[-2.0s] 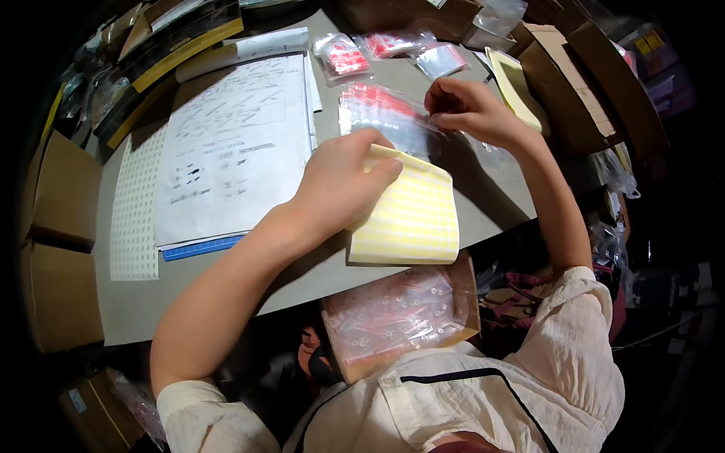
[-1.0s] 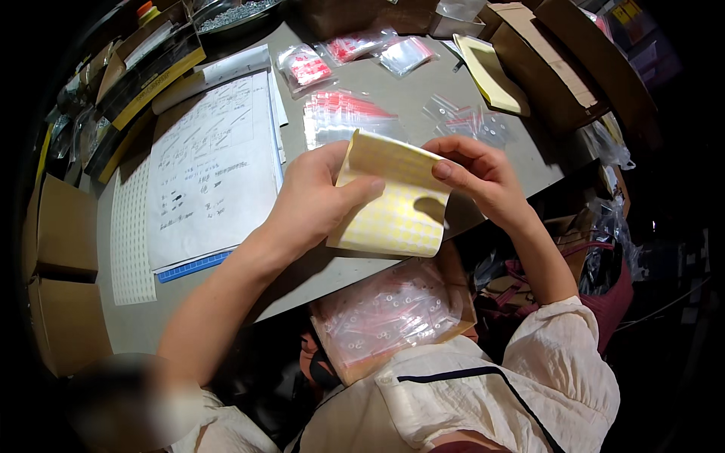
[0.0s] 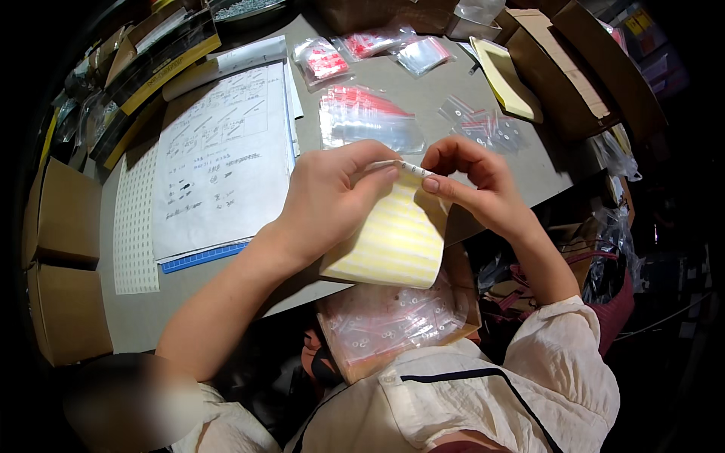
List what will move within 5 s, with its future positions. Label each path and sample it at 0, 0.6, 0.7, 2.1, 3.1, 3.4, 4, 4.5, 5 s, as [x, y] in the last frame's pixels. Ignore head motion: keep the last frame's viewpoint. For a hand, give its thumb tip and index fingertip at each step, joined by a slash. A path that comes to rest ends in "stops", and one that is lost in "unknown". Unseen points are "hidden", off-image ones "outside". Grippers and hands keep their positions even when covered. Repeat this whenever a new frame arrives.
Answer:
small clear zip bag with red strip: hidden hidden hidden hidden hidden [402, 129] [442, 124] hidden hidden
left hand: [389, 177]/[392, 166] [384, 174]/[381, 167] [383, 173]/[378, 167] [384, 163]/[379, 167] [387, 161]/[374, 178] [383, 162]/[370, 176] [374, 154]/[365, 166] [378, 151]/[368, 168] [379, 156]/[367, 172]
right hand: [427, 186]/[426, 170] [429, 184]/[425, 170] [429, 182]/[425, 170] [428, 145]/[429, 133] [422, 126]/[432, 118] [416, 123]/[423, 112] [444, 113]/[459, 101] [401, 162]/[396, 142] [418, 121]/[423, 121]

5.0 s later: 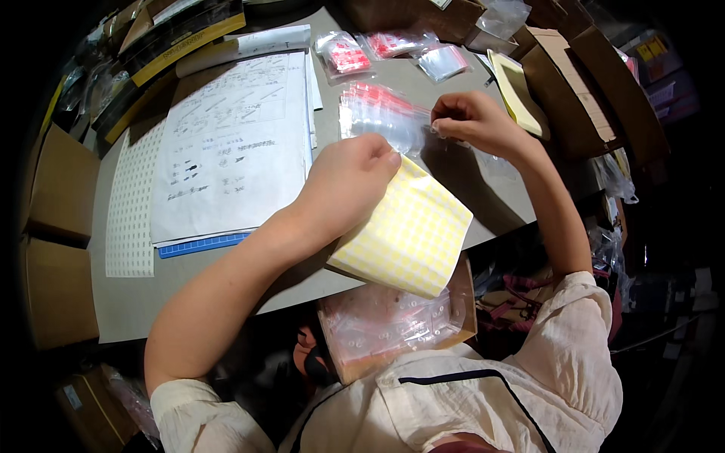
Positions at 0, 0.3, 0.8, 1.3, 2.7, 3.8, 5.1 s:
small clear zip bag with red strip: [417, 129] [443, 128] hidden hidden hidden hidden hidden
left hand: [395, 156]/[380, 171] [397, 158]/[382, 171] [397, 160]/[389, 167] [399, 158]/[392, 169] [386, 145]/[384, 154] [394, 177]/[404, 165] [394, 182]/[404, 173]
right hand: [433, 126]/[438, 127] [454, 123]/[463, 115] [445, 122]/[452, 107] [419, 168]/[420, 154] [456, 173]/[453, 171] [449, 188]/[453, 173] [442, 193]/[448, 182]

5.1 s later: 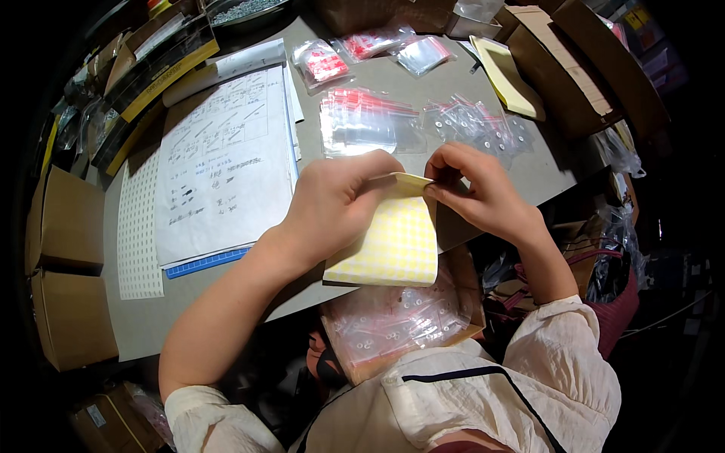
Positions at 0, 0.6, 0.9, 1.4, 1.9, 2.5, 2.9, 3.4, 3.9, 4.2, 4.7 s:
yellow sticker sheet: [391, 232] [391, 227] [390, 225] [388, 220] [394, 223] [399, 217] [398, 218] [394, 221] [400, 221] [420, 216] [402, 234]
small clear zip bag with red strip: hidden hidden hidden [407, 127] [435, 125] hidden hidden hidden hidden hidden hidden
small clear zip bag with red strip: hidden hidden hidden hidden hidden [417, 125] [434, 122] [432, 135] stops
left hand: [382, 184]/[391, 174] [380, 175]/[380, 168] [380, 173]/[378, 168] [375, 169]/[371, 166] [385, 173]/[375, 165] [389, 172]/[380, 164] [387, 172]/[379, 164] [387, 165]/[377, 163] [398, 167]/[387, 166] [416, 195]/[411, 173] [406, 196]/[406, 180]
right hand: [434, 189]/[439, 177] [430, 177]/[437, 168] [438, 181]/[441, 166] [443, 182]/[439, 175] [438, 124]/[456, 116] [423, 118]/[424, 105] [439, 114]/[434, 107] [453, 164]/[442, 145] [455, 191]/[451, 161] [474, 178]/[470, 155] [460, 207]/[457, 201]

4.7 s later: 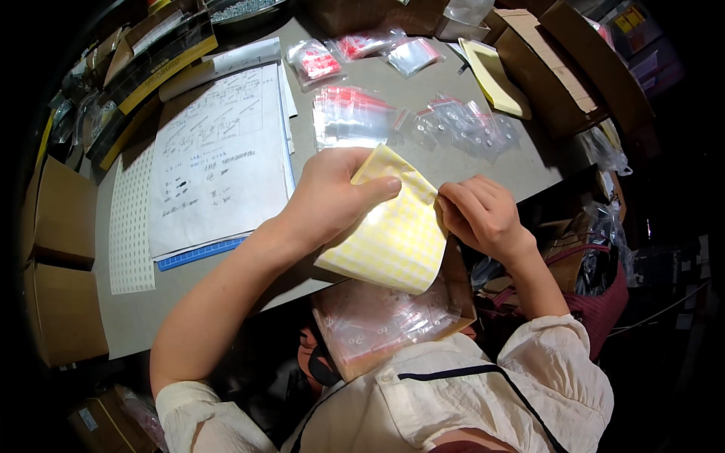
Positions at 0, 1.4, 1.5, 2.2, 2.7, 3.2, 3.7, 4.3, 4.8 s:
yellow sticker sheet: [392, 226] [394, 238] [395, 241] [400, 244] [332, 106] [308, 89] [310, 95] [362, 140] [399, 182]
pile of small labeled zip bags: [469, 123] [469, 123] [469, 123] [464, 126] [455, 129] [438, 129] [412, 238] [378, 315] hidden
left hand: [396, 188]/[396, 174] [386, 198]/[389, 186] [386, 200]/[391, 187] [390, 203]/[393, 188] [276, 75]/[302, 72] [255, 61]/[272, 57] [236, 62]/[255, 53] [322, 83]/[344, 61] [397, 146]/[396, 142]
right hand: [448, 200]/[445, 194] [399, 122]/[400, 105] [397, 122]/[396, 107] [487, 135]/[481, 122] [483, 137]/[481, 120] [428, 152]/[429, 115] [405, 282]/[421, 236] [415, 307]/[402, 288] [437, 181]/[439, 150]

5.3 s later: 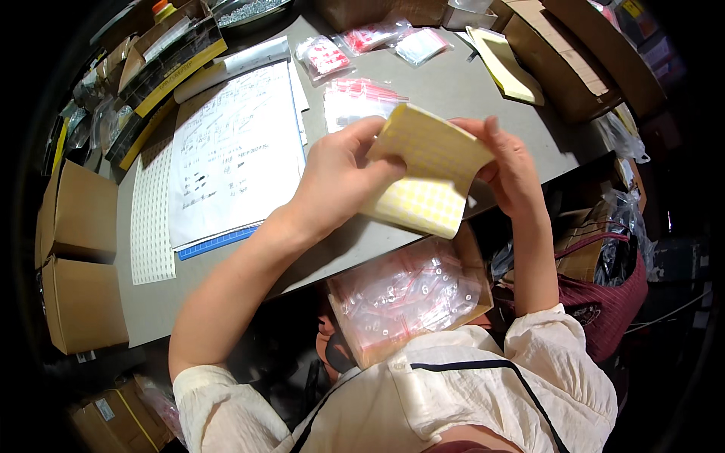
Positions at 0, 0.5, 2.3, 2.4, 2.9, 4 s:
yellow sticker sheet: [423, 172] [417, 200] [394, 212] [396, 210] [397, 212] [405, 217]
small clear zip bag with red strip: hidden [397, 115] [422, 113] [431, 114] hidden hidden
small clear zip bag with red strip: hidden hidden hidden [383, 115] [425, 114] hidden
left hand: [396, 166]/[399, 137] [416, 163]/[413, 145] [393, 147]/[373, 155] [393, 147]/[377, 153] [386, 150]/[386, 147] [389, 146]/[390, 160]
right hand: [490, 116]/[445, 128] [449, 164]/[441, 146] [430, 107]/[444, 99] [422, 104]/[427, 96] [439, 114]/[451, 103] [432, 113]/[430, 107]

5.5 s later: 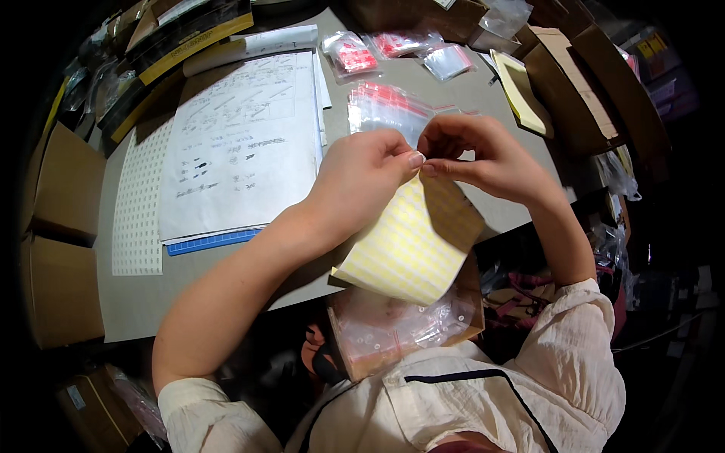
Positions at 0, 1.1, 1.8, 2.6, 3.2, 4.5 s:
yellow sticker sheet: [412, 236] [430, 242] [434, 239] [417, 239] [406, 244] [420, 232]
left hand: [415, 158]/[402, 171] [411, 170]/[406, 176] [411, 166]/[406, 172] [406, 185]/[406, 179] [396, 184]/[396, 181] [417, 181]/[409, 174]
right hand: [426, 169]/[427, 156] [450, 124]/[469, 120] [467, 133]/[478, 126] [455, 197]/[459, 184] [439, 205]/[442, 182] [450, 121]/[463, 108]

